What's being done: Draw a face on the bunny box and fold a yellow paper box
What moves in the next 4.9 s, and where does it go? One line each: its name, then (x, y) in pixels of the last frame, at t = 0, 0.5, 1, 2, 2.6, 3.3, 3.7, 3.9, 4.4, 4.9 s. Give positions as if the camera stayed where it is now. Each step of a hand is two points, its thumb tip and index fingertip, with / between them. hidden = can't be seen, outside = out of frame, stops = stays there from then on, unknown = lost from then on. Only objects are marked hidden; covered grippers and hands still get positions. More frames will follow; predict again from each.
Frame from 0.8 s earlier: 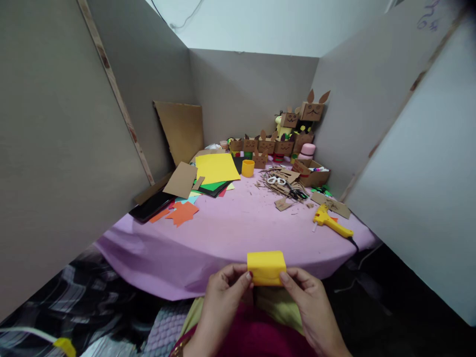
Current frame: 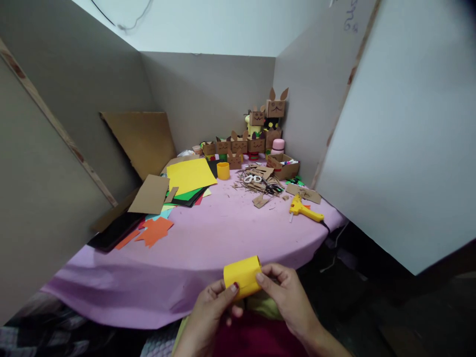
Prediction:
yellow paper strip: (242, 277) (244, 271) (246, 266) (250, 270) (279, 275) (252, 265) (241, 274) (241, 275) (244, 286) (241, 272)
left hand: (241, 283)/(242, 291) (244, 287)/(244, 282) (242, 291)/(242, 294) (219, 279)/(223, 269) (206, 285)/(209, 289) (210, 285)/(214, 283) (233, 289)/(238, 295) (228, 282)/(233, 290) (229, 290)/(229, 284) (228, 279)/(229, 292)
right hand: (256, 273)/(253, 283) (256, 273)/(256, 283) (264, 280)/(261, 286) (268, 264)/(270, 274) (289, 273)/(276, 274) (268, 262)/(270, 272) (255, 277)/(258, 288) (264, 268)/(264, 281) (286, 256)/(282, 264) (270, 267)/(264, 271)

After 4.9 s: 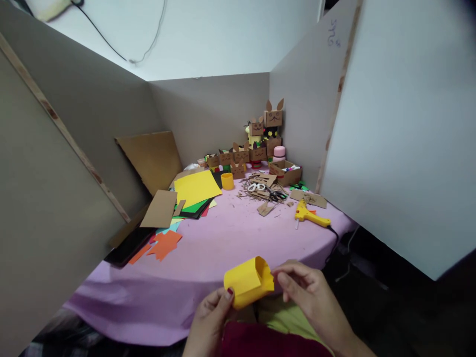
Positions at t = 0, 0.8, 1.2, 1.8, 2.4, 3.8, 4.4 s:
yellow paper strip: (248, 282) (256, 285) (255, 286) (255, 287) (253, 290) stops
left hand: (236, 289)/(237, 303) (240, 302)/(238, 286) (242, 308)/(245, 290) (238, 306)/(244, 293) (239, 301)/(244, 303) (240, 300)/(239, 300) (240, 294)/(239, 297)
right hand: (276, 275)/(271, 280) (269, 277)/(272, 296) (268, 279)/(271, 296) (267, 281)/(270, 298) (266, 282)/(269, 301) (269, 294)/(268, 292) (267, 286)/(271, 292)

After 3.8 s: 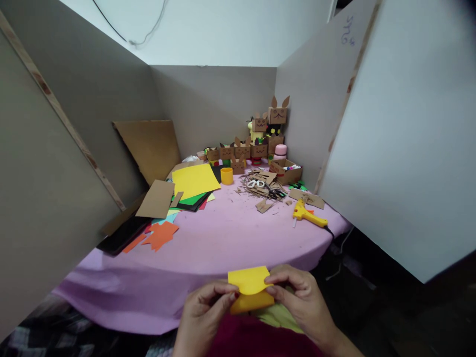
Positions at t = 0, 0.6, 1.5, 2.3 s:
yellow paper strip: (250, 289) (250, 286) (243, 259) (251, 278)
left hand: (237, 294)/(236, 293) (237, 288)/(235, 291) (235, 251)/(233, 248) (228, 241)/(223, 248)
right hand: (266, 289)/(266, 287) (264, 281)/(268, 287) (256, 253)/(259, 235) (262, 263)/(259, 263)

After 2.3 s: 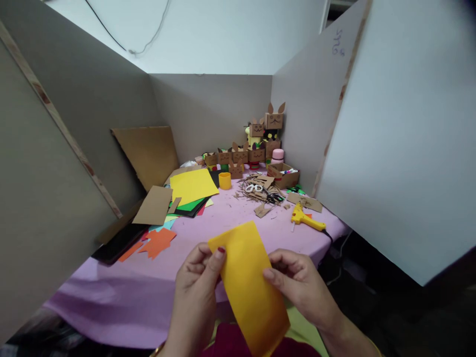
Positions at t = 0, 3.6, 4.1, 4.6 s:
yellow paper strip: (249, 286) hidden hidden (241, 229)
right hand: (261, 270)/(258, 270) (292, 170)/(294, 168) (291, 169)/(294, 166) (293, 161)/(295, 163)

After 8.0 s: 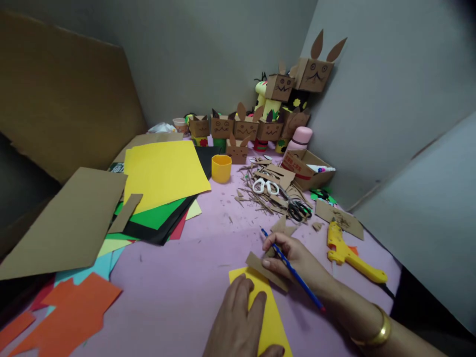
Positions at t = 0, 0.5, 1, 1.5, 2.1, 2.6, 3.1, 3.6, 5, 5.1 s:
blue pencil: (293, 270) (289, 302) (284, 299) (280, 294) (285, 291) (284, 292) (288, 293) (288, 294) (286, 292) (296, 290)
narrow cardboard strip: (267, 272) (267, 287) (254, 285) (249, 281) (250, 279) (249, 280) (252, 278) (251, 280) stops
left hand: (278, 346)/(263, 299) (283, 342)/(260, 307) (280, 349)/(258, 311) (257, 321)/(256, 315) (249, 315)/(259, 296) (248, 315)/(257, 294) unknown
right hand: (261, 264)/(266, 253) (276, 287)/(276, 279) (280, 282)/(270, 290) (274, 278)/(263, 285) (277, 276)/(266, 276) (278, 276)/(265, 277) (281, 276)/(266, 279) (281, 281)/(266, 283) (276, 278)/(267, 284) (276, 277)/(266, 271)

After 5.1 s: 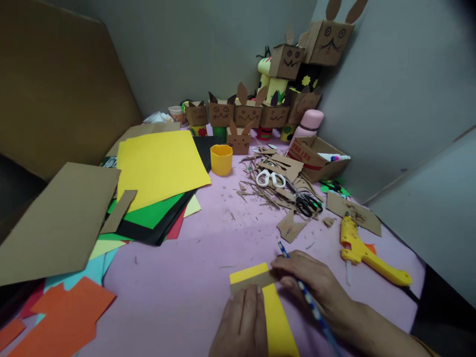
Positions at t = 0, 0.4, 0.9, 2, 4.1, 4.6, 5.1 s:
blue pencil: (307, 297) (286, 259) (272, 263) (308, 249) (350, 151) hidden hidden
narrow cardboard strip: (254, 282) (243, 289) (238, 292) (254, 281) hidden hidden hidden
left hand: (255, 321)/(259, 296) (261, 320)/(260, 294) (268, 320)/(261, 291) (253, 322)/(258, 295) unknown
right hand: (284, 282)/(272, 275) (252, 269)/(254, 281) (242, 276)/(245, 287) (276, 259)/(283, 272) (327, 139)/(321, 146) (321, 176)/(318, 172) (276, 289)/(269, 286)

